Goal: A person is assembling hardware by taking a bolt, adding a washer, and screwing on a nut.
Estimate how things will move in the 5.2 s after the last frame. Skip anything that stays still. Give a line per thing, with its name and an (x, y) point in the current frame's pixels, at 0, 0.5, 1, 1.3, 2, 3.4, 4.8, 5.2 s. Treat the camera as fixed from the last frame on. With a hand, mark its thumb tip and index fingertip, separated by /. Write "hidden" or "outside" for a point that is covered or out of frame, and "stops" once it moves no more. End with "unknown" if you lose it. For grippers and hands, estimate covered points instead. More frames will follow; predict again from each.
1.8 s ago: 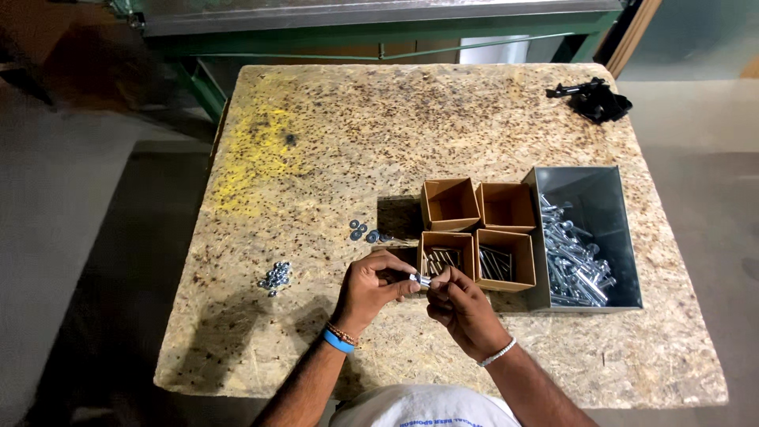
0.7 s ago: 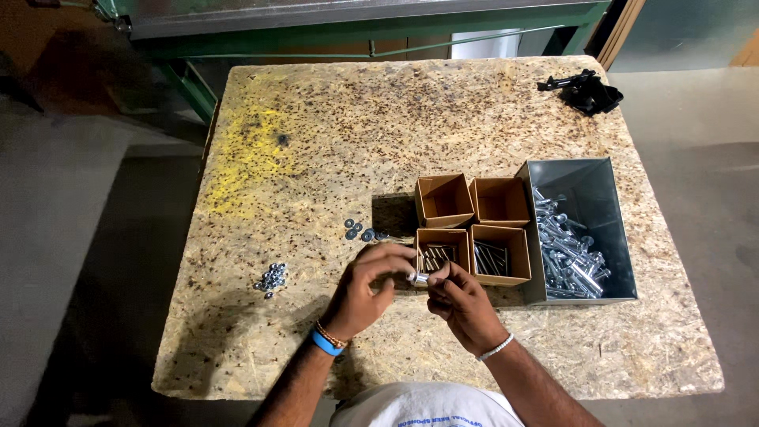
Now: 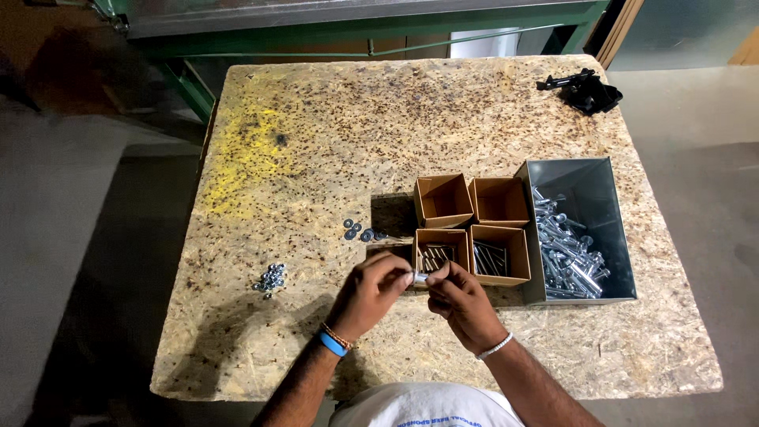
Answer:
bolt with sleeve and washer: (422, 278) (428, 286) (587, 264) hidden hidden hidden hidden hidden
steel bolt: hidden hidden hidden hidden hidden (511, 273) (490, 272) (451, 275)
silver metal sleeve: hidden hidden hidden hidden hidden hidden (411, 271) (401, 283)
left hand: (412, 276)/(411, 272) (417, 279)/(407, 291) (423, 282)/(420, 283) (413, 284)/(411, 286) (416, 280)/(411, 291) (447, 259)/(440, 263) (416, 275)/(412, 264) (390, 282)/(411, 275)
right hand: (431, 281)/(436, 285) (438, 281)/(453, 297) (575, 257)/(580, 251) (550, 256)/(557, 247) (487, 244)/(483, 246) (506, 268)/(502, 265) (478, 267)/(475, 261) (457, 271)/(462, 281)

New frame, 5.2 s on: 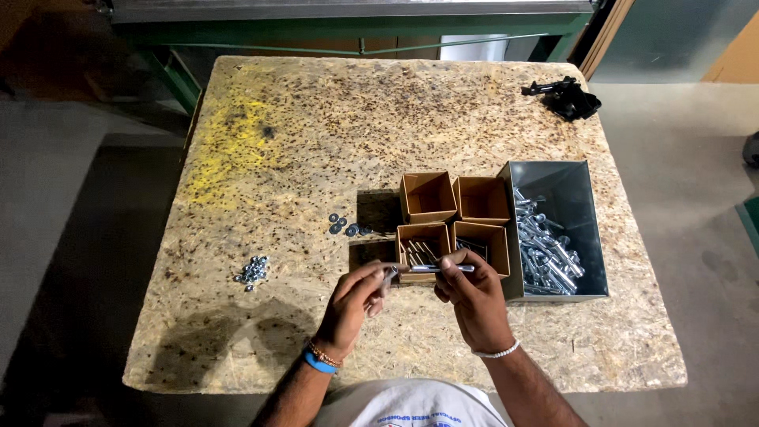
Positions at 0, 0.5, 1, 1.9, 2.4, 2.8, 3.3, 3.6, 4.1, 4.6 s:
steel bolt: (439, 268) (413, 287) (421, 287) (422, 285) (400, 285) (398, 289) (409, 297) (420, 301) (429, 308) (428, 309)
silver metal sleeve: (389, 276) (399, 289) (414, 285) (417, 282) (396, 282) (396, 287) (404, 296) (415, 301) (423, 308) (421, 309)
flat metal washer: hidden hidden hidden (405, 273) (388, 275) (389, 282) (392, 292) (402, 298) (412, 305) (407, 306)
small silver nut: hidden hidden hidden hidden hidden hidden (361, 292) (396, 300) (408, 309) (403, 308)
left hand: (379, 275)/(399, 268) (394, 300)/(406, 283) (355, 238)/(350, 227) (401, 280)/(402, 265) (327, 276)/(324, 271) (260, 283)/(250, 285) (364, 296)/(365, 285) (396, 305)/(397, 295) (412, 314)/(411, 303) (409, 318)/(403, 305)
right hand: (444, 264)/(449, 274) (423, 281)/(408, 285) (425, 279)/(432, 291) (424, 283)/(430, 290) (405, 283)/(403, 286) (405, 287)/(408, 295) (414, 290)/(423, 305) (426, 293)/(437, 307) (436, 301)/(443, 312) (437, 301)/(443, 314)

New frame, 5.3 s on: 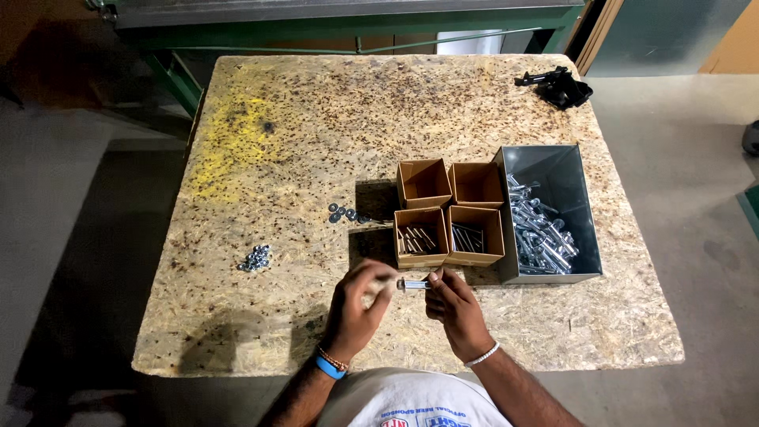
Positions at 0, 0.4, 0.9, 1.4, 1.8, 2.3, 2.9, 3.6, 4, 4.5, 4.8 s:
steel bolt: (422, 285) (420, 283) (434, 281) (571, 217) hidden hidden hidden hidden hidden hidden hidden
silver metal sleeve: (415, 285) (413, 283) (427, 280) (564, 213) hidden hidden hidden hidden hidden hidden hidden
steel bolt: hidden hidden hidden hidden hidden hidden hidden (473, 208) (429, 221) (410, 235) (405, 239)
left hand: (393, 285)/(397, 277) (401, 280)/(396, 293) (401, 277)/(406, 278) (392, 264)/(392, 271) (397, 249)/(397, 258) (413, 256)/(414, 245) (429, 262)/(431, 259) (392, 205)/(404, 206) (388, 220)/(392, 212) (377, 213)/(373, 209) (383, 225)/(380, 223)
right hand: (431, 277)/(435, 290) (428, 275)/(433, 288) (447, 275)/(441, 290) (569, 212)/(575, 216) (479, 234)/(475, 239) (475, 237)/(474, 241) (474, 239)/(474, 243) (478, 207)/(472, 207) (431, 219)/(429, 215) (411, 232)/(413, 231) (412, 238)/(412, 240)

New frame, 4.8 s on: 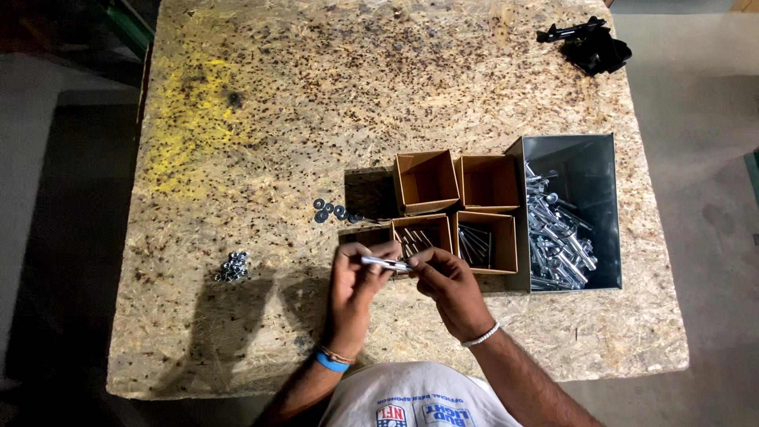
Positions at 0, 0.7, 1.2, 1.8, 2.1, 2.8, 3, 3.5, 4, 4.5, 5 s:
steel bolt: (403, 267) (418, 270) (431, 277) (399, 296) (383, 299) (394, 306) (393, 306) (393, 307) (395, 311) stops
silver metal sleeve: (378, 262) (411, 267) (425, 274) (392, 291) (380, 296) (391, 304) (390, 304) (387, 305) (389, 310) stops
flat metal washer: hidden hidden (336, 224) (380, 296) (375, 290) (382, 297) (382, 297) (376, 302) (376, 310) (380, 311) (382, 312)
small silver nut: hidden hidden hidden hidden hidden hidden hidden (259, 277) (366, 325) (373, 319) (376, 320)
left hand: (377, 265)/(374, 258) (350, 257)/(344, 249) (346, 243)/(344, 236) (375, 306)/(381, 293) (326, 303)/(327, 301) (230, 278)/(230, 263) (223, 275)/(227, 261) (270, 274)/(268, 269) (369, 330)/(370, 317) (377, 326)/(378, 311) (380, 327)/(383, 312)
right hand: (411, 266)/(411, 268) (424, 275)/(424, 269) (439, 279)/(434, 278) (404, 295)/(411, 301) (390, 303)/(398, 310) (400, 306)/(407, 316) (400, 305)/(407, 314) (402, 303)/(403, 315) (406, 305)/(402, 313) (411, 307)/(406, 312) (412, 310)/(409, 315)

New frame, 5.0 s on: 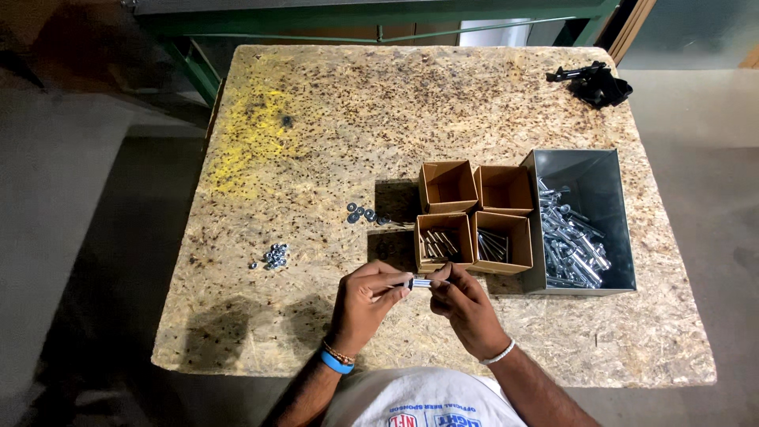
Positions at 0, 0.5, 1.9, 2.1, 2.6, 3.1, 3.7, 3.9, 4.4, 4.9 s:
steel bolt: (427, 283) (429, 279) (459, 292) (477, 299) (595, 226) hidden hidden hidden hidden hidden
silver metal sleeve: (421, 282) (423, 279) (454, 289) (469, 294) (587, 221) hidden hidden hidden hidden hidden
flat metal washer: (410, 282) (414, 277) (444, 284) (458, 287) hidden hidden hidden hidden hidden hidden
small silver nut: (406, 282) (409, 276) (442, 282) (454, 285) hidden hidden hidden hidden hidden hidden
steel bolt: hidden hidden hidden hidden hidden hidden (529, 223) (556, 248) (517, 230) (446, 252)
silver metal sleeve: hidden hidden hidden hidden hidden hidden hidden hidden (448, 221) (405, 246)
left hand: (409, 290)/(413, 275) (411, 287)/(409, 251) (446, 278)/(433, 293) (459, 282)/(455, 285) (440, 285)/(433, 293) (426, 251)/(416, 265) (446, 246)/(443, 251) (442, 252)/(442, 253) (446, 219)/(453, 219) (410, 237)/(418, 232)
right hand: (437, 282)/(435, 286) (439, 279)/(435, 282) (466, 286)/(462, 305) (484, 290)/(479, 312) (587, 230)/(598, 218) (493, 239)/(493, 242) (539, 215)/(542, 208) (563, 226)/(559, 216) (526, 232)/(522, 226) (442, 253)/(443, 247)

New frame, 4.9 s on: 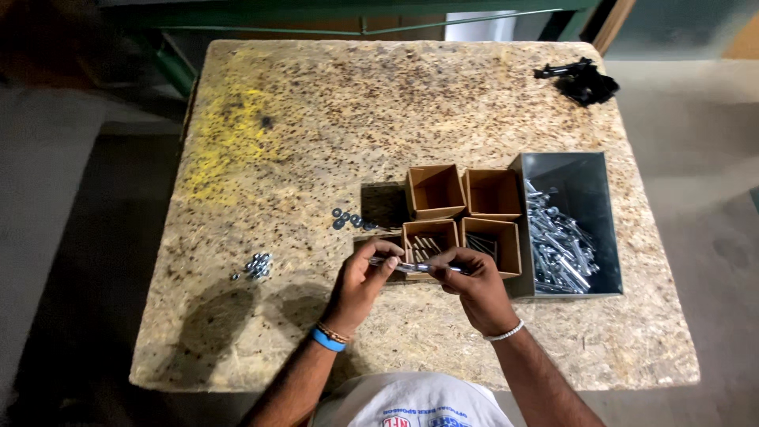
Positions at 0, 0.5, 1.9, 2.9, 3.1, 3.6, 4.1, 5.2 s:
steel bolt: (432, 268) (412, 284) (416, 284) (411, 294) (411, 293) (417, 305) (423, 306) (431, 301)
silver metal sleeve: (389, 263) (397, 281) (410, 280) (405, 291) (404, 290) (409, 303) (416, 303) (425, 299)
flat metal washer: hidden hidden (395, 278) (399, 286) (395, 288) (402, 301) (408, 299) (417, 295)
small silver nut: (236, 275) (236, 275) (236, 275) (284, 272) (364, 298) (393, 309) (402, 314) hidden
left hand: (394, 255)/(402, 248) (416, 291)/(405, 272) (393, 286)/(396, 276) (297, 268)/(296, 260) (372, 296)/(372, 285) (397, 305)/(397, 296) (405, 317)/(410, 313) (346, 309)/(347, 306)
right hand: (427, 270)/(428, 262) (411, 274)/(404, 271) (421, 269)/(405, 270) (414, 286)/(407, 286) (424, 282)/(405, 285) (420, 298)/(411, 298) (423, 307)/(414, 297) (435, 298)/(426, 294)

